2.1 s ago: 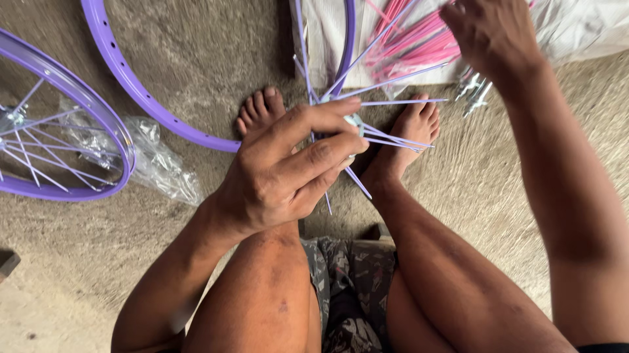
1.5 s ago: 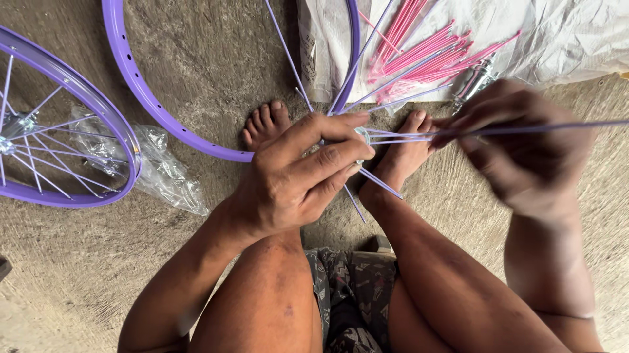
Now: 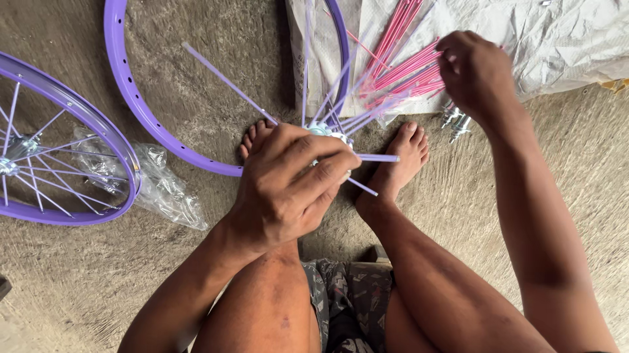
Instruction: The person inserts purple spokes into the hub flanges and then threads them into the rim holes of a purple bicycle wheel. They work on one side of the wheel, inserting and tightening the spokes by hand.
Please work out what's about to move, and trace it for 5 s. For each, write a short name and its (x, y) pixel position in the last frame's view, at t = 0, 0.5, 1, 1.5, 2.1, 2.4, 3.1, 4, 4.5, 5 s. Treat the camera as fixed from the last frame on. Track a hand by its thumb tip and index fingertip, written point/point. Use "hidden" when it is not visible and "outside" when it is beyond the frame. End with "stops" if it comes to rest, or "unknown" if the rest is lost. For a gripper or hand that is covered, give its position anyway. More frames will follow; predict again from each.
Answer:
silver hub with purple spokes: (326, 143) (333, 152) (336, 157) (337, 157) (336, 153) (334, 152) (337, 154) (340, 151) (326, 154) (319, 138)
left hand: (351, 171)/(355, 155) (337, 169)/(344, 155) (346, 184)/(354, 174) (344, 185)/(353, 174) (345, 182)/(352, 172) (340, 183)/(348, 170) (347, 180)/(355, 172) (348, 178)/(356, 165) (338, 168)/(343, 157) (326, 154)/(328, 140)
right hand: (438, 54)/(436, 51) (436, 48)/(438, 42) (440, 67)/(448, 58) (423, 62)/(426, 65) (426, 66)/(422, 64) (431, 59)/(433, 58) (398, 79)/(404, 80) (407, 97)/(402, 92) (401, 111)/(371, 96) (391, 109)/(368, 96)

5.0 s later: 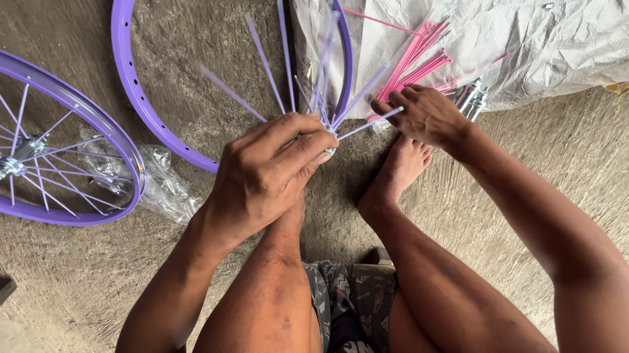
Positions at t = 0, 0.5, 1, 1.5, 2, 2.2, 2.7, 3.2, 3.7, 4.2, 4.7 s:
silver hub with purple spokes: (322, 139) (331, 141) (335, 137) (331, 115) (330, 121) (332, 121) (338, 124) (337, 119) (323, 114) (295, 115) (295, 115)
purple spoke: hidden (434, 85) (490, 159) (414, 154) (409, 169) (401, 175) (371, 174) (353, 163) hidden hidden hidden
left hand: (329, 156)/(331, 142) (335, 157)/(330, 145) (337, 148)/(324, 140) (335, 144)/(317, 134) (340, 148)/(319, 138) (344, 150)/(323, 139) (352, 150)/(327, 145) (347, 146)/(326, 140) (333, 142)/(314, 138) (293, 143)/(275, 138) (291, 141)/(275, 138)
right hand: (394, 111)/(371, 98) (413, 84)/(414, 79) (523, 160)/(523, 147) (437, 163)/(443, 146) (420, 174)/(431, 160) (406, 185)/(421, 173) (361, 199)/(380, 175) (358, 152)/(358, 131) (485, 68)/(475, 50) (439, 72)/(451, 62) (450, 86)/(479, 62)

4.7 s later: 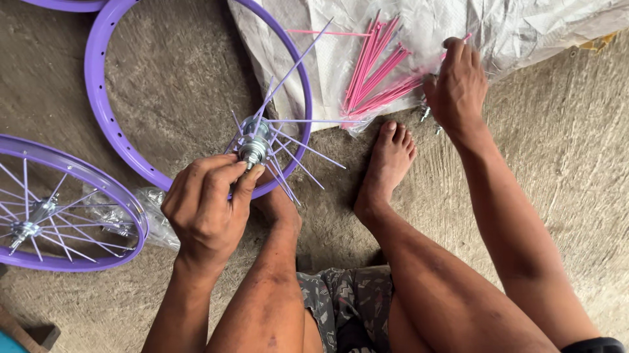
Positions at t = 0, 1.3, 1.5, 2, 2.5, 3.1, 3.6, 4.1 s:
silver hub with purple spokes: (255, 141) (262, 146) (262, 142) (259, 144) (259, 144) (260, 142) (259, 140) (270, 136)
purple spoke: hidden hidden hidden hidden hidden (406, 64) (451, 44) (461, 100)
left hand: (258, 166)/(239, 167) (269, 166)/(250, 168) (269, 166)/(251, 168) (270, 167)/(251, 167) (270, 167)/(251, 166) (271, 165)/(251, 164) (274, 162)/(254, 162) (287, 162)/(267, 163)
right hand: (427, 75)/(448, 46) (406, 63)/(426, 55) (405, 69)/(408, 61) (405, 81)/(402, 79) (401, 79)/(394, 72) (417, 84)/(399, 74) (467, 44)/(465, 45) (364, 147)/(362, 146)

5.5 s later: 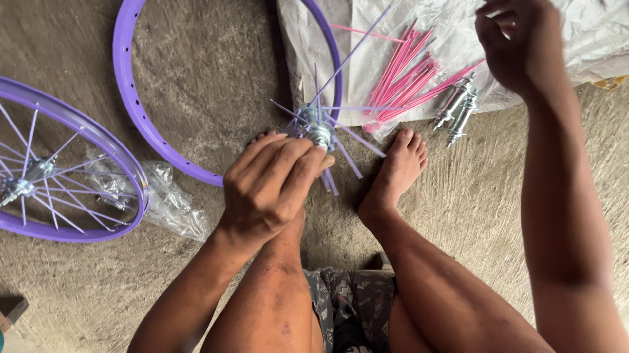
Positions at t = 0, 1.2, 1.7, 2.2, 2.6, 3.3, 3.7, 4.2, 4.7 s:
silver hub with purple spokes: (314, 129) (316, 139) (316, 139) (321, 136) (319, 135) (325, 136) (330, 139) stops
purple spoke: hidden hidden hidden hidden (468, 86) (432, 163) (401, 174) (358, 174) (358, 151)
left hand: (332, 159)/(317, 150) (315, 157)/(305, 145) (312, 157)/(302, 147) (318, 153)/(307, 142) (323, 152)/(308, 138) (331, 152)/(313, 144) (335, 154)/(320, 144) (326, 150)/(322, 142) (345, 156)/(324, 147)
right hand: (475, 9)/outside (466, 28)/(466, 9) (443, 52)/(443, 58) (412, 119)/(407, 117) (487, 112)/(484, 101) (383, 160)/(386, 156) (363, 175)/(364, 162) (353, 191)/(352, 167) (378, 178)/(374, 153)

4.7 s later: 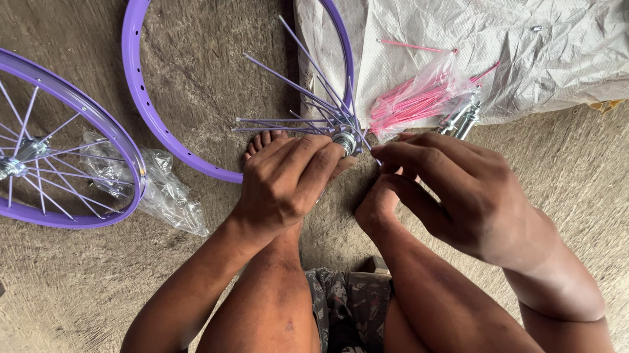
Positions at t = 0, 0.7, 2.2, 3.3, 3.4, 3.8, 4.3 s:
silver hub with purple spokes: (345, 138) (356, 154) (396, 207) (423, 185) (424, 184) (415, 196) (393, 173)
left hand: (354, 157)/(334, 146) (363, 173)/(345, 156) (376, 177)/(390, 159) (363, 207)/(353, 200) (363, 211)/(355, 205) (381, 225)/(373, 214) (371, 193)/(363, 199)
right hand: (388, 180)/(387, 156) (353, 194)/(339, 130) (385, 238)/(386, 185) (407, 189)/(416, 169) (409, 191)/(420, 167) (405, 207)/(408, 181) (388, 172)/(414, 132)

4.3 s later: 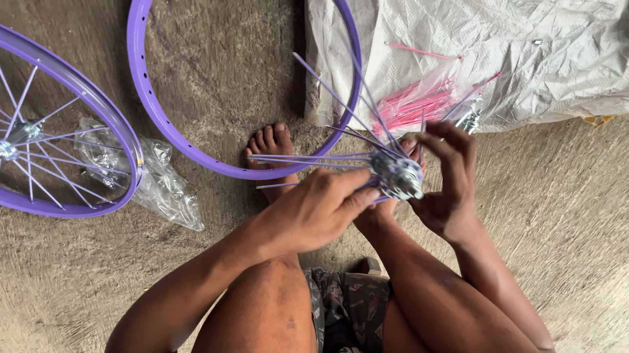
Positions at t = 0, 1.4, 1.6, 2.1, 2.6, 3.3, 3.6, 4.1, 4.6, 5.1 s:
silver hub with purple spokes: (396, 175) (371, 199) (373, 203) (367, 215) (377, 216) (378, 209) (375, 224) (370, 231) (370, 228) (366, 227)
left hand: (374, 193)/(365, 199) (353, 223)/(357, 195) (354, 227)/(352, 203) (348, 239)/(347, 213) (357, 242)/(352, 223) (360, 221)/(356, 214) (354, 237)/(344, 231) (347, 247)/(338, 234) (348, 246)/(334, 234) (344, 249)/(337, 236)
right hand: (390, 173)/(419, 136) (380, 179)/(392, 174) (392, 177)/(404, 178) (379, 195)/(360, 189) (391, 170)/(389, 170) (401, 168)/(406, 164) (398, 199)/(406, 191) (400, 229)/(399, 210) (388, 251)/(381, 217) (386, 248)/(395, 218)

